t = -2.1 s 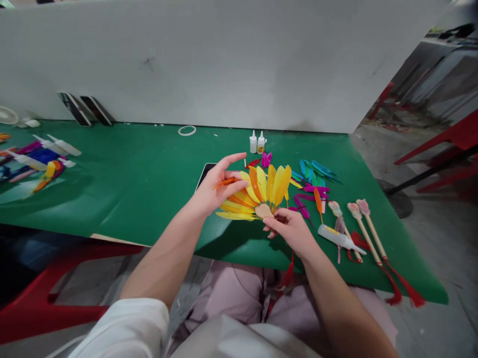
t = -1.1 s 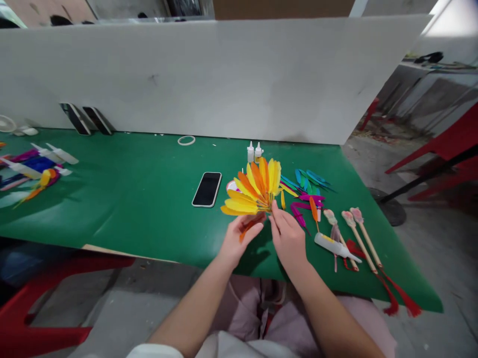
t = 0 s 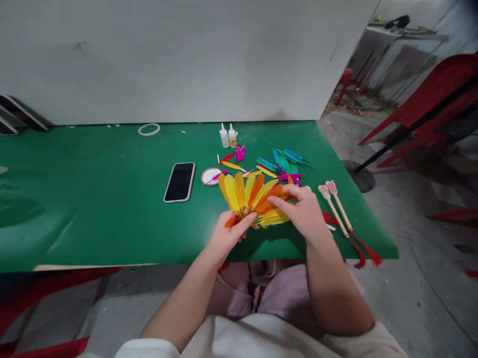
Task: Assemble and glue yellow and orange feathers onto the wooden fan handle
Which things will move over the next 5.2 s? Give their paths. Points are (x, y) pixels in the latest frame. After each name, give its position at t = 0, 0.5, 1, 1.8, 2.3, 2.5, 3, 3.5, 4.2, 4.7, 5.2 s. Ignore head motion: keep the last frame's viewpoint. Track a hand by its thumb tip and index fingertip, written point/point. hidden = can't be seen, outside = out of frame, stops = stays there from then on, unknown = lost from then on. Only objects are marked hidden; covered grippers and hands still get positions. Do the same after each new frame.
yellow and orange feather fan with wooden handle: (250, 204) (249, 206) (249, 208) (249, 207) (249, 207) (248, 206) (240, 202) (240, 203) (240, 203) (224, 193) (219, 194)
orange feather: (232, 222) (231, 223) (232, 223) (232, 223) (232, 223) (229, 223) (222, 225) (223, 228) (223, 226) (212, 216) (141, 181)
left hand: (258, 214)/(254, 227) (256, 218)/(254, 230) (256, 220)/(255, 230) (254, 217)/(253, 230) (255, 220)/(255, 233) (254, 220)/(255, 228) (248, 216)/(241, 234) (247, 218)/(241, 231) (248, 216)/(239, 237) (234, 199)/(238, 195) (163, 167)/(167, 159)
right hand: (269, 198)/(270, 196) (268, 201)/(268, 199) (269, 203)/(267, 203) (269, 199)/(271, 185) (269, 193)/(270, 190) (275, 191)/(276, 185) (252, 219)/(247, 213) (253, 219)/(248, 213) (254, 221)/(246, 213) (229, 227)/(235, 231) (235, 219)/(239, 227)

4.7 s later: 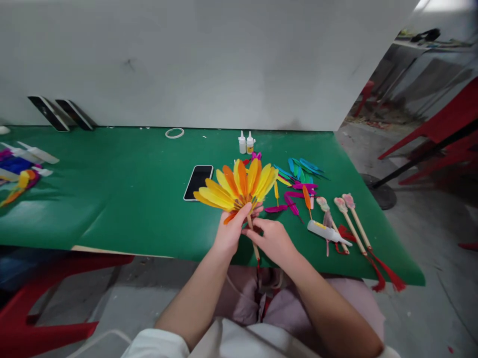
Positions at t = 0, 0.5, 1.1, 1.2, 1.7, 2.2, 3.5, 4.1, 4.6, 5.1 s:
yellow and orange feather fan with wooden handle: (242, 196) (237, 197) (238, 198) (238, 198) (237, 199) (237, 199) (238, 199) (259, 184) (281, 166) (274, 173)
orange feather: (230, 217) (174, 179) (200, 170) (200, 170) (202, 168) (195, 170) (199, 166) (183, 167) (217, 164) (244, 188)
left hand: (253, 202)/(255, 199) (195, 167)/(196, 160) (224, 172)/(223, 172) (224, 172)/(223, 172) (224, 165)/(223, 168) (220, 167)/(218, 171) (223, 169)/(223, 175) (205, 169)/(190, 137) (227, 167)/(231, 164) (247, 185)/(254, 186)
right hand: (244, 229)/(249, 234) (251, 222)/(253, 231) (251, 222)/(253, 231) (251, 223)/(253, 231) (250, 224)/(253, 233) (251, 222)/(253, 231) (251, 223)/(254, 232) (265, 207)/(260, 213) (285, 192)/(272, 195) (274, 196)/(265, 193)

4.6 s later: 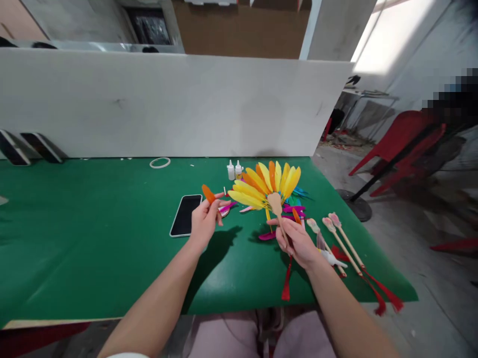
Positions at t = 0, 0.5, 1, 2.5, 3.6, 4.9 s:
yellow and orange feather fan with wooden handle: (273, 195) (266, 201) (258, 208) (261, 209) (262, 213) (252, 200)
orange feather: (211, 197) (238, 219) (237, 217) (237, 218) (240, 218) (263, 225)
left hand: (221, 199)/(224, 194) (242, 215)/(248, 215) (241, 217)/(238, 215) (242, 218)/(240, 217) (253, 231)/(254, 226) (255, 236)/(254, 237)
right hand: (280, 220)/(267, 224) (269, 224)/(259, 222) (259, 230)/(252, 224) (262, 227)/(256, 224) (260, 228)/(255, 233) (255, 234)/(255, 230)

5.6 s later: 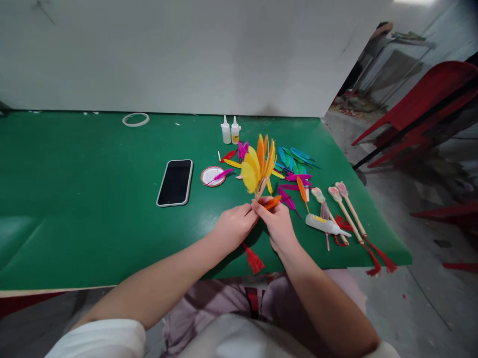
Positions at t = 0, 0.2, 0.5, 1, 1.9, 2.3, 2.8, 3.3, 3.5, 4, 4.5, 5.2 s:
yellow and orange feather fan with wooden handle: (259, 178) (270, 179) (276, 177) (273, 176) (259, 179) stops
orange feather: (273, 203) (274, 204) (273, 201) (269, 204) (224, 185) (228, 183) (229, 184) (232, 186) stops
left hand: (256, 216)/(256, 213) (261, 217)/(260, 212) (263, 217)/(263, 207) (274, 225)/(269, 206) (240, 185)/(240, 185) (245, 189)/(244, 187) (246, 189)/(244, 187) (250, 194)/(250, 192) (250, 195)/(250, 193) (248, 191)/(249, 191) stops
right hand: (253, 203)/(256, 201) (257, 200)/(258, 201) (264, 195)/(260, 193) (265, 194)/(260, 194) (261, 197)/(259, 202) (263, 195)/(261, 199) (260, 198)/(260, 199) stops

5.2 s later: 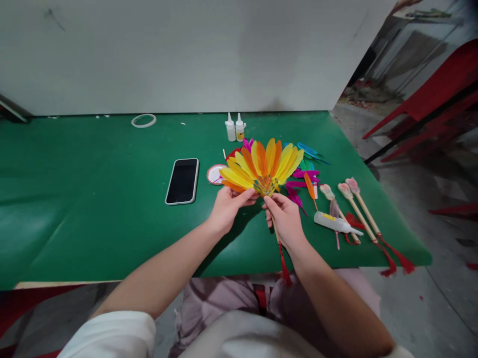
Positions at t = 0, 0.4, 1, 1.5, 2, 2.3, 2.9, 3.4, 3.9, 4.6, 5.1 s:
orange feather: (235, 186) (236, 186) (235, 185) (235, 185) (235, 187) (238, 193) (248, 214) (254, 239) (243, 233) stops
glue bottle with yellow label: (334, 223) (334, 223) (334, 223) (334, 223) (334, 223) (334, 223) (344, 202) (294, 188) (300, 202) (294, 212) (287, 217)
left hand: (255, 191)/(253, 187) (242, 181)/(241, 177) (247, 185)/(240, 175) (246, 184)/(245, 179) (253, 192)/(252, 194) (255, 198)/(255, 195) (257, 212)/(265, 206) (261, 228)/(271, 222) (251, 220)/(263, 211) stops
right hand: (264, 196)/(265, 202) (266, 196)/(266, 203) (265, 196)/(266, 201) (266, 196)/(266, 202) (269, 194)/(266, 196) (268, 202)/(271, 197) (333, 207)/(337, 198) (304, 177)/(299, 179) (301, 204)/(310, 197) (293, 222)/(292, 221) (292, 230)/(286, 229)

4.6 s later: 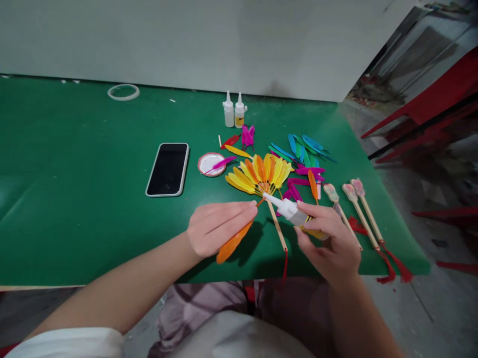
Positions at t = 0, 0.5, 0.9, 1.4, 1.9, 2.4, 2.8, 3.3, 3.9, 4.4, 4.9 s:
orange feather: (235, 241) (237, 238) (237, 242) (239, 246) (239, 244) (242, 254) (228, 195) (231, 181) (237, 189) stops
glue bottle with yellow label: (301, 218) (293, 223) (294, 225) (305, 222) (315, 222) (322, 214) (338, 196) (308, 207) (317, 224) (314, 228) (313, 241)
left hand: (244, 224)/(261, 214) (245, 224)/(264, 212) (244, 224)/(265, 218) (244, 230)/(263, 223) (242, 227)/(264, 224) (251, 238)/(270, 237) (244, 197)/(252, 194) (242, 183)/(237, 179) (245, 188)/(241, 176) (246, 189)/(240, 173) (245, 189)/(239, 172)
right hand: (298, 229)/(300, 230) (296, 238)/(292, 239) (296, 239)/(296, 240) (299, 233)/(304, 230) (308, 233)/(319, 232) (309, 224)/(323, 220) (358, 192)/(339, 186) (306, 212)/(307, 195) (313, 229)/(314, 213) (306, 234)/(312, 212) (306, 249)/(311, 224)

